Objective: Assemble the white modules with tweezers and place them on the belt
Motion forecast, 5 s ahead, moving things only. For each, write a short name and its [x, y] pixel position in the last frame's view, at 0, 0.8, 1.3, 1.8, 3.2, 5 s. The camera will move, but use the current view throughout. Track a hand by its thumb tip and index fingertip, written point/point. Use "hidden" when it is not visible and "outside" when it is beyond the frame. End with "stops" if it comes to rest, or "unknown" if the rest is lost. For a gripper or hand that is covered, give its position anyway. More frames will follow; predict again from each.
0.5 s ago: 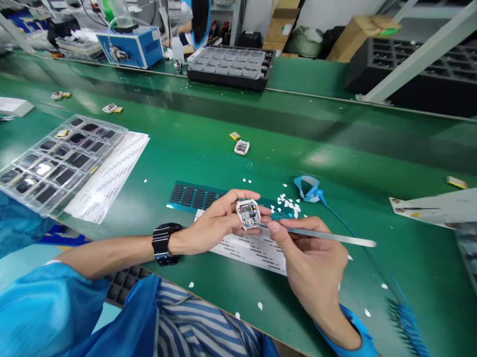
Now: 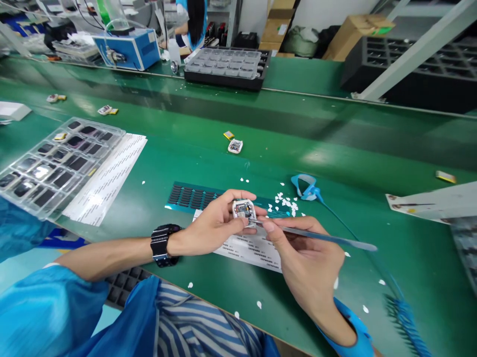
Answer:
metal tweezers: [317, 235] [269, 200] [260, 202] [297, 202] [308, 216] [317, 205]
white module with yellow battery: [244, 211] [220, 185] [222, 184] [237, 198] [238, 207] [166, 110]
white module with yellow battery: [236, 146] [236, 146] [236, 146] [236, 146] [236, 146] [199, 137]
left hand: [255, 221]/[254, 200] [230, 192]/[225, 176] [231, 194]/[228, 176] [243, 188]/[248, 186] [245, 227]/[258, 198] [198, 134]/[190, 132]
right hand: [267, 217]/[272, 225] [236, 206]/[242, 207] [232, 206]/[237, 210] [254, 205]/[259, 206] [258, 218]/[258, 216] [269, 205]/[268, 210]

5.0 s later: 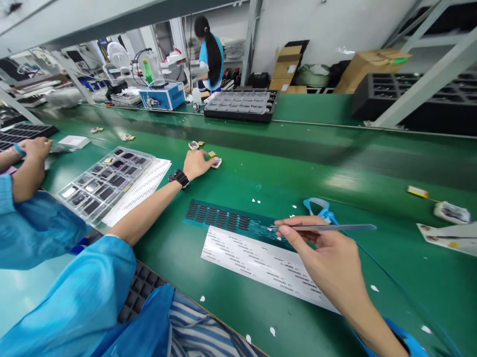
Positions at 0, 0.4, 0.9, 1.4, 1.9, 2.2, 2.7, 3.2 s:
metal tweezers: [324, 227] [323, 227] [287, 237] [309, 230] [302, 225] [311, 225] [318, 218] [291, 265]
white module with yellow battery: [215, 162] [221, 159] [247, 207] [255, 222] [261, 230] [259, 227] [253, 215] [254, 221]
left hand: [215, 159]/[208, 157] [226, 158]/[224, 151] [251, 207]/[243, 206] [255, 224]/[247, 220] [248, 228]/[248, 230] [249, 227]/[247, 227] [254, 219]/[241, 216] [257, 220]/[242, 215]
right hand: [278, 224]/[278, 229] [280, 223]/[280, 227] [272, 229]/[268, 225] [266, 229]/[267, 230] [266, 232]/[265, 244] [269, 228]/[269, 235] [292, 220]/[289, 222] [278, 233]/[274, 233]

